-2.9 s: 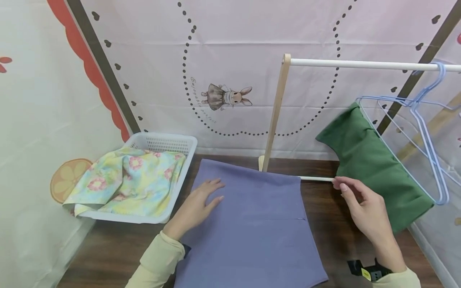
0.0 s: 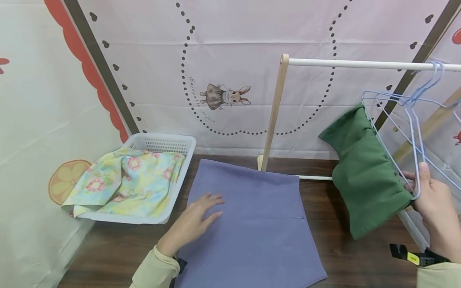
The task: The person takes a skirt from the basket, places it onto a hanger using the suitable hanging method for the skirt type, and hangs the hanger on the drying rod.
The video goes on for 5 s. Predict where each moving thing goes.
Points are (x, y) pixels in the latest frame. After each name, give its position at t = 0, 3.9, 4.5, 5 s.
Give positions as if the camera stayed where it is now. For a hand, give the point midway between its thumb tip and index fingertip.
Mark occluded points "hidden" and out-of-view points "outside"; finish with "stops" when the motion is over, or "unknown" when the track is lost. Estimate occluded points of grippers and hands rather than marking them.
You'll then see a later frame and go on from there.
light blue wire hanger: (409, 120) hidden (343, 187) (337, 194)

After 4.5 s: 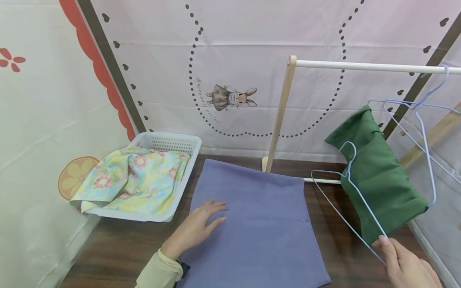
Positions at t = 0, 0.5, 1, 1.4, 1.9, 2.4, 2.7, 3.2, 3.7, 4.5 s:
light blue wire hanger: (349, 192) (342, 199) (337, 205) (334, 209) (328, 212) stops
right hand: (367, 237) (350, 251) (335, 262) (324, 268) (319, 270) (320, 253) (323, 241) (322, 219) (322, 206) (320, 200)

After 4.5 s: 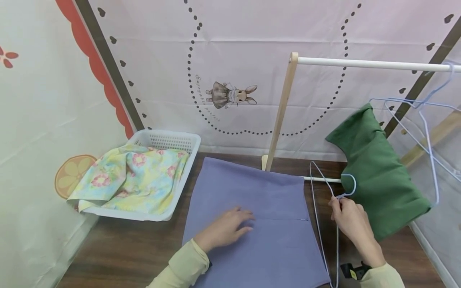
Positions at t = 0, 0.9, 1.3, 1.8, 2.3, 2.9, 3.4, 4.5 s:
light blue wire hanger: (328, 210) (326, 211) (324, 213) (318, 212) (316, 209) (316, 209) (316, 214) (310, 214)
left hand: (244, 222) (282, 255) (291, 268) unknown
right hand: (320, 200) (319, 204) (315, 207) (308, 208) (307, 205) (305, 204) (305, 212) (298, 212)

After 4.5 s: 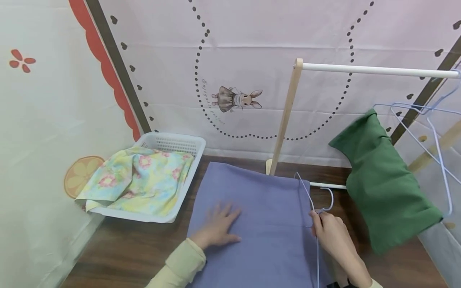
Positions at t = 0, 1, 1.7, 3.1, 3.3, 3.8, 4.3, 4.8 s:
light blue wire hanger: (313, 219) (300, 218) (292, 220) (286, 219) (280, 221) (273, 216) (269, 216) (278, 210)
left hand: (233, 223) (223, 220) unknown
right hand: (302, 217) (289, 216) (282, 218) (274, 215) (270, 220) (261, 214) (256, 212) (263, 200)

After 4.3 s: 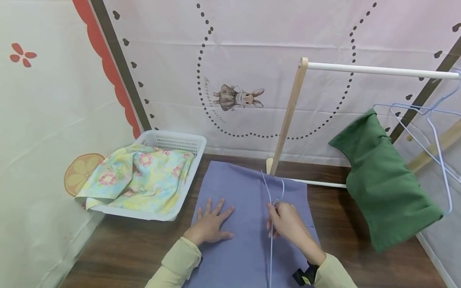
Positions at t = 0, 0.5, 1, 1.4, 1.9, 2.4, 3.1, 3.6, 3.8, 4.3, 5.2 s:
purple skirt: (255, 231) (259, 230) (267, 226) (277, 228) (277, 237) (274, 240) (272, 246) (279, 243) (278, 237) (278, 226) (274, 225)
light blue wire hanger: (271, 214) (280, 208) (298, 194) (303, 189) (302, 192) (301, 197) (302, 203) (285, 184) (280, 181) (278, 175) (274, 169)
left hand: (224, 220) (229, 218) (232, 203) (231, 170) (231, 157) (228, 177) (225, 179) (201, 170) (193, 167) stops
right hand: (258, 210) (266, 198) (280, 182) (284, 181) (285, 186) (290, 197) (300, 208) (316, 232) (321, 233) (327, 215) (325, 193)

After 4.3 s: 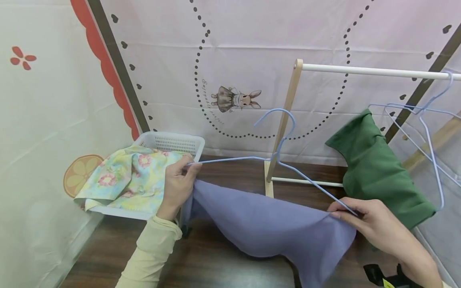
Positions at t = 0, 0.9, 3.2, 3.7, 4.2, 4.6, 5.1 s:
purple skirt: (274, 224) (270, 223) hidden hidden hidden (358, 185) (353, 178)
light blue wire hanger: (274, 174) (271, 168) hidden hidden hidden (393, 128) (394, 127)
left hand: (191, 167) (187, 168) (190, 175) (189, 177) stops
right hand: (322, 213) (320, 192) unknown

